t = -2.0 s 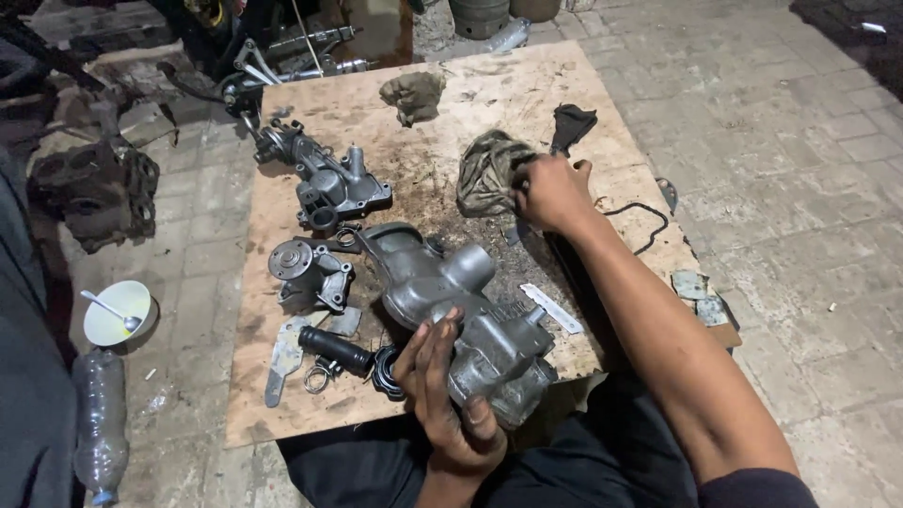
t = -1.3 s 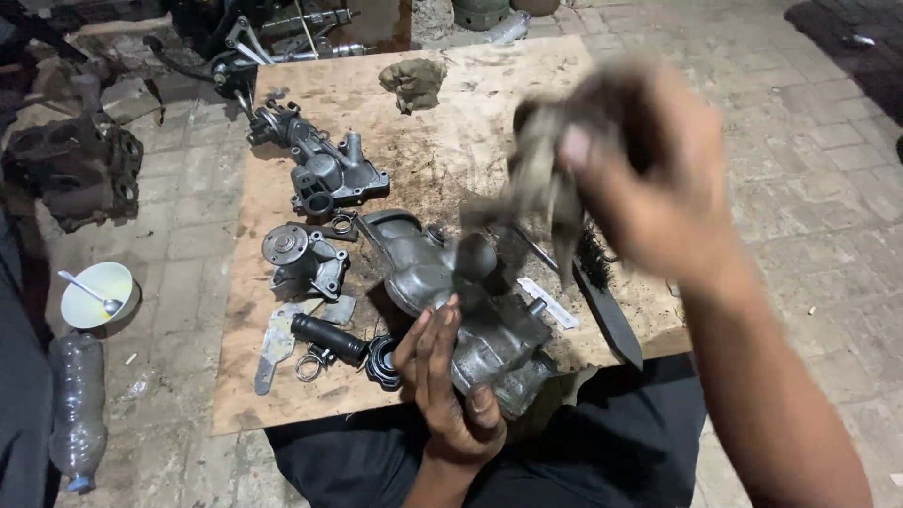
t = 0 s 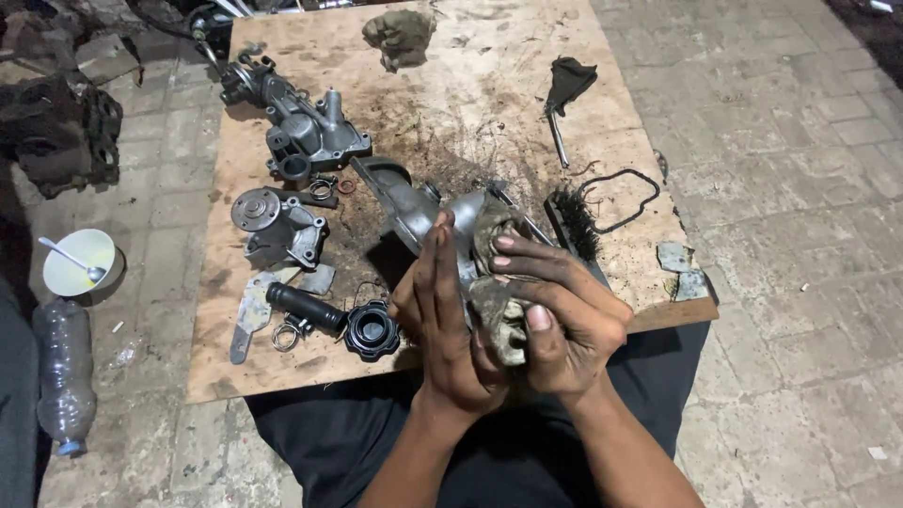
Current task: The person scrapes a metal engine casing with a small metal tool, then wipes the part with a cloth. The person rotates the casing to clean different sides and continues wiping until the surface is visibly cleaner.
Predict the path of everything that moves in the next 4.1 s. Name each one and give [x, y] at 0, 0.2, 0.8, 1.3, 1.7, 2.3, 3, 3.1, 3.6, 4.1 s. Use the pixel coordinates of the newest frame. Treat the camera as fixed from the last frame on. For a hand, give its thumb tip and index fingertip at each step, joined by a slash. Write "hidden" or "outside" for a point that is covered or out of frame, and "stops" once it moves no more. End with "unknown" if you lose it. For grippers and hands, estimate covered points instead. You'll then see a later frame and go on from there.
gray metal Daihatsu valve cover: [449, 247] [450, 248] [455, 251] [455, 247] [457, 251] [453, 265] [449, 247] [451, 247] [461, 260] [472, 234]
large dirty beige rag: [502, 289] [507, 288] [591, 320] [495, 324] [514, 316] [654, 301] [483, 333] [499, 337] [600, 293] [515, 292]
left hand: [502, 312]/[446, 233] [492, 318]/[447, 235] [496, 320]/[463, 225] [500, 304]/[450, 225] [462, 317]/[444, 229] [421, 307]/[416, 224] [489, 319]/[432, 228] [471, 315]/[433, 227] [458, 307]/[446, 222] [481, 307]/[468, 219]
right hand: [528, 306]/[499, 293] [531, 313]/[509, 310] [716, 338]/[639, 347] [490, 300]/[463, 270] [519, 326]/[499, 317] [741, 343]/[709, 263] [488, 318]/[487, 284] [515, 323]/[525, 288] [628, 273]/[634, 237] [522, 293]/[508, 279]

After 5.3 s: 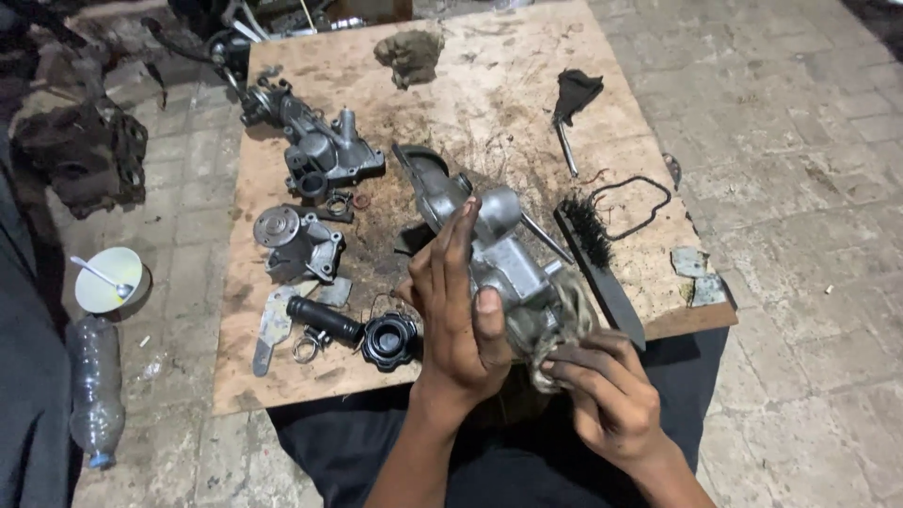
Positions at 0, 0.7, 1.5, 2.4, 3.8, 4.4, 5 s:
gray metal Daihatsu valve cover: [488, 251] [499, 234] [463, 222] [476, 191] [500, 196] [545, 200] [436, 249]
large dirty beige rag: [562, 332] [548, 332] [504, 290] [567, 247] [567, 273] [574, 294] [538, 292]
left hand: [486, 288]/[472, 209] [502, 272]/[489, 194] [465, 271]/[456, 194] [540, 225]/[496, 147] [488, 217]/[466, 184] [528, 244]/[520, 182] [392, 280]/[427, 239]
right hand: [569, 376]/[553, 366] [573, 362]/[561, 335] [507, 282]/[512, 269] [554, 248]/[553, 233] [569, 257]/[566, 233] [583, 274]/[587, 255] [516, 287]/[510, 249]

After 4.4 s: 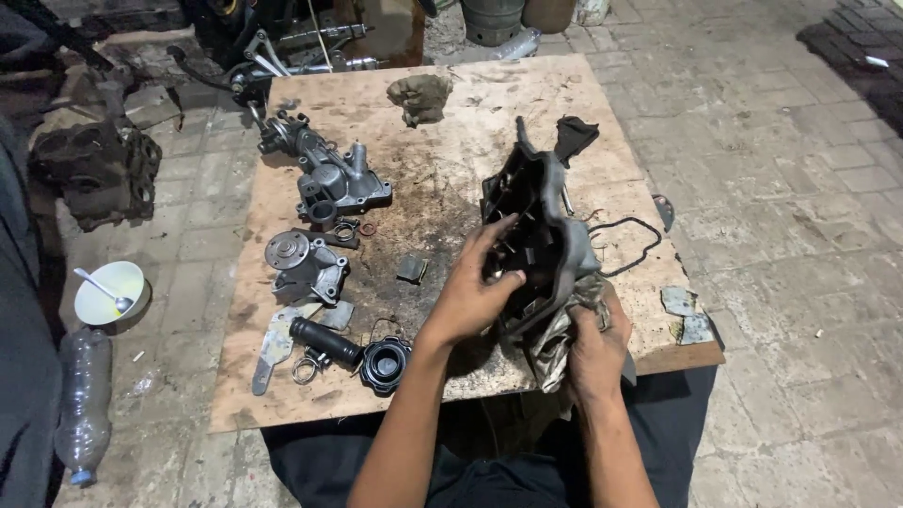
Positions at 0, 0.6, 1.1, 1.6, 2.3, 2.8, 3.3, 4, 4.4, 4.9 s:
gray metal Daihatsu valve cover: [539, 237] [433, 278] [409, 304] [407, 308] [411, 318] stops
large dirty beige rag: [564, 327] [530, 325] [535, 343] [509, 340] [504, 363] [530, 352] [501, 374] [496, 382] [533, 358] [495, 390]
left hand: [521, 278]/[515, 219] [390, 307]/[425, 268] [420, 340]/[436, 309] [430, 348]/[439, 314] [443, 339]/[446, 321] [434, 333]/[438, 318] [435, 331]/[428, 311] [434, 331]/[422, 306] [431, 331]/[419, 305] [433, 335]/[425, 310]
right hand: [573, 309]/[578, 290] [509, 319]/[504, 282] [527, 335]/[546, 302] [495, 365]/[498, 350] [508, 356]/[508, 338] [523, 328]/[529, 324] [501, 362]/[495, 343] [503, 361]/[500, 333] [501, 407]/[490, 365] [495, 367]/[497, 334]

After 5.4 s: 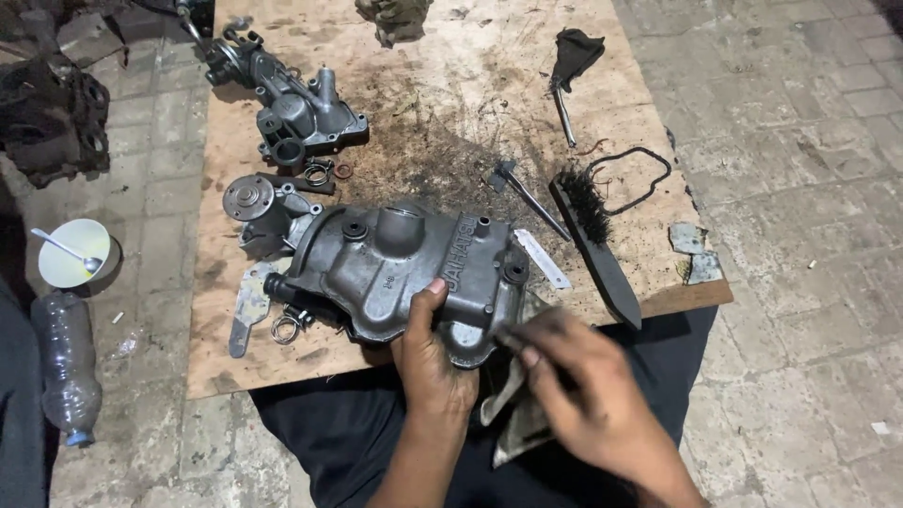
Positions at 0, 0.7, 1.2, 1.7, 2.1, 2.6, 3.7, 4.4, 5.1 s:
large dirty beige rag: [519, 395] [511, 396] [496, 399] [496, 369] [502, 402] [502, 400] [504, 376] [500, 356] [510, 352]
left hand: [434, 294]/[422, 267] [435, 294]/[437, 277] [434, 294]/[435, 277] [433, 294]/[439, 281] [436, 293]/[435, 277] [436, 288]/[436, 274] [435, 292]/[433, 268] [435, 294]/[438, 280] [437, 293]/[445, 284]
right hand: [526, 358]/[507, 330] [524, 388]/[498, 356] [503, 372]/[491, 326] [503, 344]/[500, 299] [524, 389]/[502, 362] [502, 392]/[483, 355] [533, 369]/[505, 340] [512, 351]/[515, 327] [496, 359]/[496, 344]

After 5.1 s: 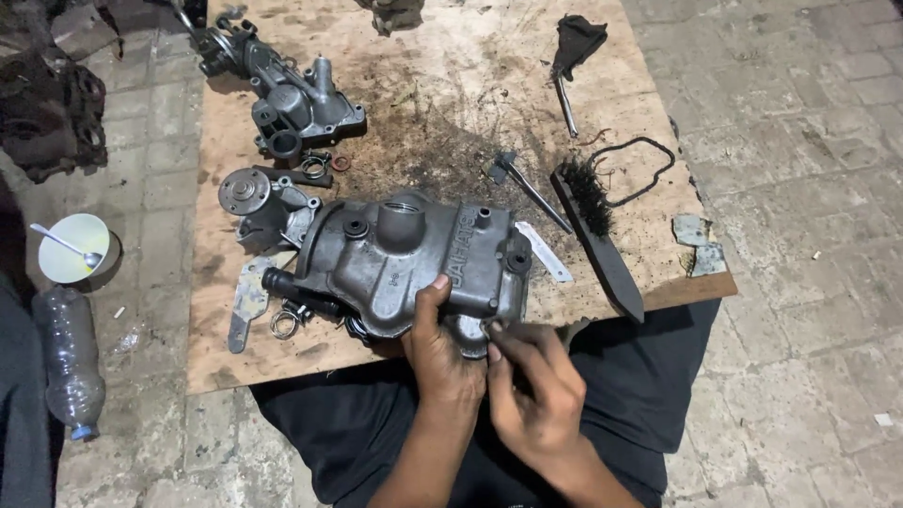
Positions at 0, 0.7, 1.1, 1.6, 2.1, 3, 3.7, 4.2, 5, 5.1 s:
gray metal Daihatsu valve cover: [411, 270] [409, 273] [407, 271] [403, 271] [399, 270] [394, 263] [398, 271] [397, 270] [391, 268] [390, 269]
large dirty beige rag: [511, 346] [533, 321] [517, 337] [501, 353] [494, 361] [498, 344] [540, 291] [511, 311] [506, 330] [513, 332]
left hand: [437, 287]/[445, 278] [432, 272]/[433, 275] [428, 276]/[427, 272] [421, 286]/[415, 260] [412, 285]/[410, 259] [416, 259]/[417, 270] [418, 265]/[418, 273] [419, 269]/[419, 273] [412, 259]/[412, 275] [408, 279]/[396, 263]
right hand: [496, 352]/[496, 337] [556, 252]/[549, 244] [529, 289]/[524, 282] [518, 329]/[519, 302] [511, 348]/[506, 315] [519, 271]/[510, 257] [559, 199]/[550, 188] [530, 275]/[508, 255] [529, 318]/[506, 291] [545, 324]/[521, 295]

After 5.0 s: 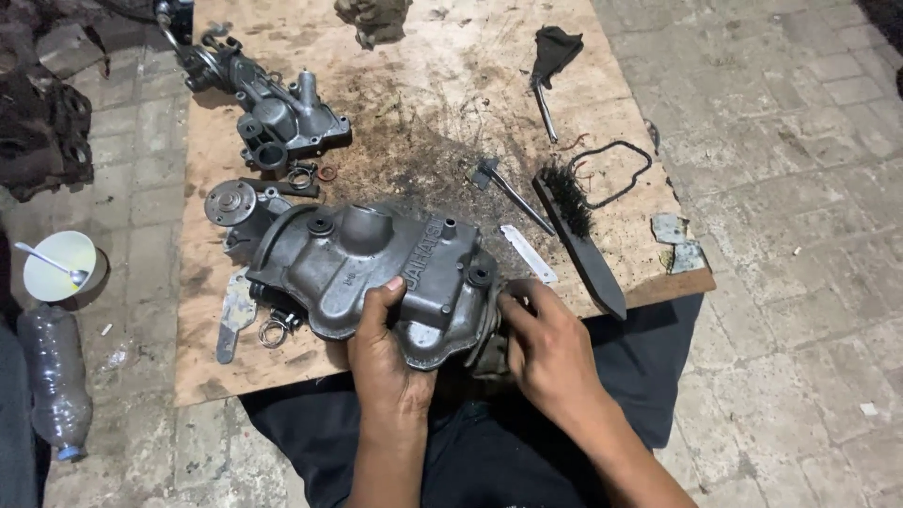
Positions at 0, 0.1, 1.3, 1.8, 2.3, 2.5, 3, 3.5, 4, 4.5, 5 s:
gray metal Daihatsu valve cover: [374, 278] [373, 279] [386, 292] [387, 293] [391, 291] [390, 287] [395, 287] [393, 301] [383, 288] [416, 295] [419, 301]
large dirty beige rag: [492, 336] [499, 337] [488, 337] [515, 328] [499, 337] [517, 331] [515, 330] [503, 345] [498, 348] [534, 313] [551, 326]
left hand: [394, 268]/[396, 284] [391, 288]/[380, 273] [374, 328]/[377, 292] [368, 329]/[368, 292] [378, 324]/[380, 288] [378, 321]/[382, 285] [382, 317]/[374, 274] [392, 335]/[386, 302] [409, 326]/[390, 289] [416, 358]/[416, 311] [412, 373]/[423, 331]
right hand: [515, 323]/[491, 297] [530, 328]/[506, 300] [505, 340]/[476, 317] [528, 315]/[510, 295] [508, 324]/[494, 303] [543, 295]/[536, 297] [532, 306]/[517, 289] [507, 340]/[505, 323] [506, 323]/[505, 298] [535, 279]/[533, 262] [560, 316]/[559, 308]

